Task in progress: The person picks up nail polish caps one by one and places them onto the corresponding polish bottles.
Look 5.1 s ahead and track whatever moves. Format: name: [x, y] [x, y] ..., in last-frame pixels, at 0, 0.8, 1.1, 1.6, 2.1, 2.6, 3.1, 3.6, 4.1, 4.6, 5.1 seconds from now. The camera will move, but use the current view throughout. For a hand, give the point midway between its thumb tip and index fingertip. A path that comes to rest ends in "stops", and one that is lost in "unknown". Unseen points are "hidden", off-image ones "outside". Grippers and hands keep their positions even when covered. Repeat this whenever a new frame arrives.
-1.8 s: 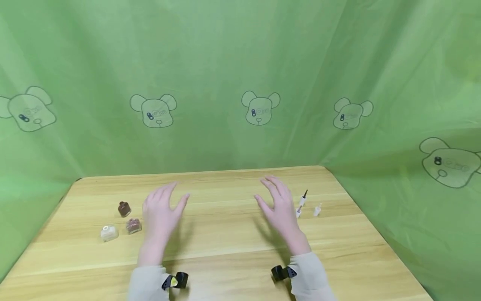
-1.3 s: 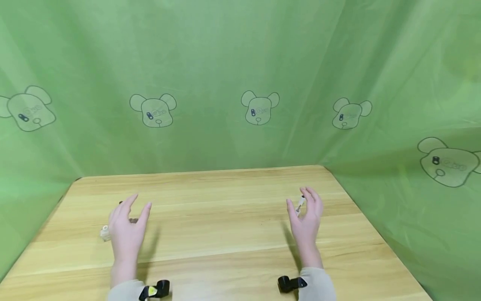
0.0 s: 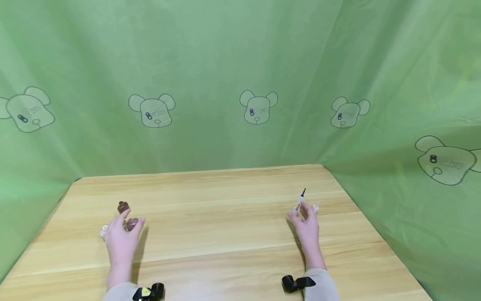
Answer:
mauve nail polish bottle: [133, 224] [139, 222] [146, 220] [148, 220] [147, 219] [150, 215] [169, 209] [187, 201] [201, 197] [209, 201] [219, 205]
white cap with mauve brush: [297, 212] [296, 212] [296, 212] [294, 212] [293, 213] [293, 213] [284, 209] [270, 201] [258, 195] [255, 198] [254, 198]
left hand: [150, 213] [158, 215] [160, 216] [161, 217] [161, 217] [163, 213] [183, 206] [201, 199] [215, 195] [224, 199] [233, 204]
right hand: [306, 207] [306, 208] [306, 210] [305, 210] [304, 211] [303, 211] [294, 208] [280, 200] [267, 194] [263, 197] [262, 198]

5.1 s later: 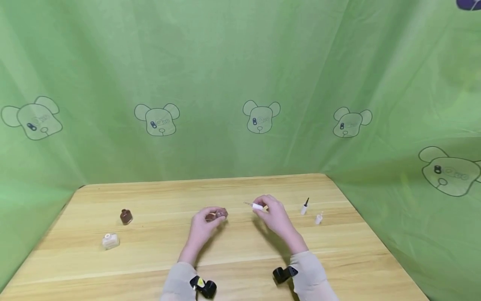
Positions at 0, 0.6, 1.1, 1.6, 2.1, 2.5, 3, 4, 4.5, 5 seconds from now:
mauve nail polish bottle: [221, 213] [227, 216] [229, 217] [231, 219] [233, 220] stops
white cap with mauve brush: [257, 207] [250, 209] [248, 211] [247, 212] [244, 215] [242, 218] [242, 218] [238, 216] stops
left hand: [235, 212] [242, 216] [243, 217] [246, 218] stops
right hand: [265, 206] [259, 209] [257, 211] [255, 213] [253, 216] [251, 218] [251, 218] [249, 213] [249, 214] [249, 210]

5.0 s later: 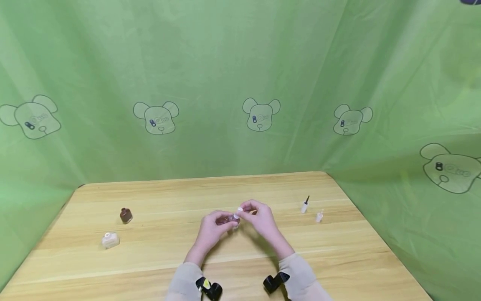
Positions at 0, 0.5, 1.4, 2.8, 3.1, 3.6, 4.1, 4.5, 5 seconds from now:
mauve nail polish bottle: [234, 221] [235, 219] [237, 222] [236, 222] [236, 222] [236, 223] [234, 219] [229, 215] [216, 209]
white cap with mauve brush: [238, 212] [238, 212] [241, 212] [240, 212] [241, 212] [241, 212] [238, 211] [232, 208] [217, 202]
left hand: [247, 218] [248, 217] [249, 219] [249, 219] [249, 219] [249, 220] [248, 218] [243, 213] [228, 208]
right hand: [250, 208] [248, 207] [251, 210] [250, 209] [251, 210] [252, 210] [249, 209] [252, 206] [264, 197]

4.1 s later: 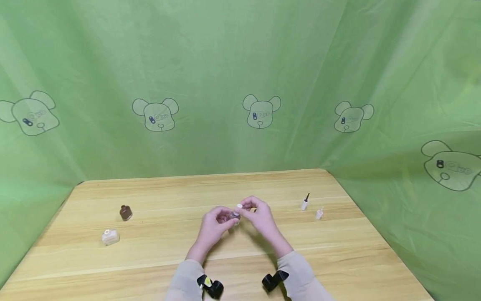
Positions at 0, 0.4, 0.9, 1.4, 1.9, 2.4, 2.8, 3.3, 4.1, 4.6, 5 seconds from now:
mauve nail polish bottle: [234, 217] [229, 213] [215, 207] [206, 202] [200, 197] [196, 191] [194, 188] stops
white cap with mauve brush: [238, 208] [232, 205] [217, 199] [207, 195] [201, 189] [196, 184] [194, 181] stops
left hand: [248, 215] [243, 211] [228, 205] [219, 201] [213, 195] [208, 190] [207, 187] stops
right hand: [250, 207] [252, 203] [264, 195] [284, 186] [306, 181] [330, 180] [349, 184] [353, 193] [339, 205] [334, 209] [329, 212]

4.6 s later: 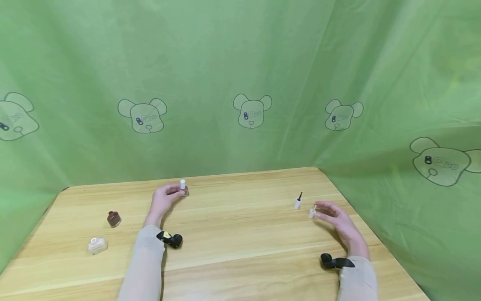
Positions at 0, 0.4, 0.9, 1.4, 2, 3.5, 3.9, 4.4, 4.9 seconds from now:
white cap with cream brush: [312, 213] [312, 213] [313, 213] [312, 214] [310, 214] [281, 212] [271, 212] [263, 213] [254, 217]
left hand: [196, 189] [195, 189] [193, 188] [188, 191] [187, 201] [156, 216] [133, 215] [105, 219] [108, 228]
right hand: [327, 208] [322, 210] [321, 211] [320, 212] [318, 212] [290, 210] [280, 210] [271, 211] [263, 216]

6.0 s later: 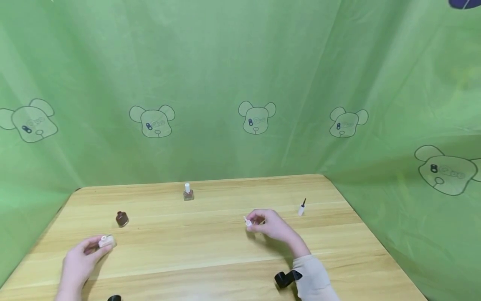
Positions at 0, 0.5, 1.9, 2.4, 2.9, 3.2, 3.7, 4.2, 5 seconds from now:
cream nail polish bottle: [107, 242] [119, 237] [178, 231] [194, 233] [204, 235] [209, 234] [212, 232] [215, 233] [218, 235]
white cap with cream brush: [249, 223] [249, 223] [246, 223] [245, 223] [243, 223] [241, 223] [240, 224] [239, 225] [237, 228]
left hand: [122, 239] [134, 235] [192, 229] [208, 232] [217, 232] [222, 233] [227, 231] [230, 231] [233, 234]
right hand: [258, 224] [258, 224] [255, 224] [254, 223] [251, 223] [250, 224] [248, 225] [247, 226] [246, 228]

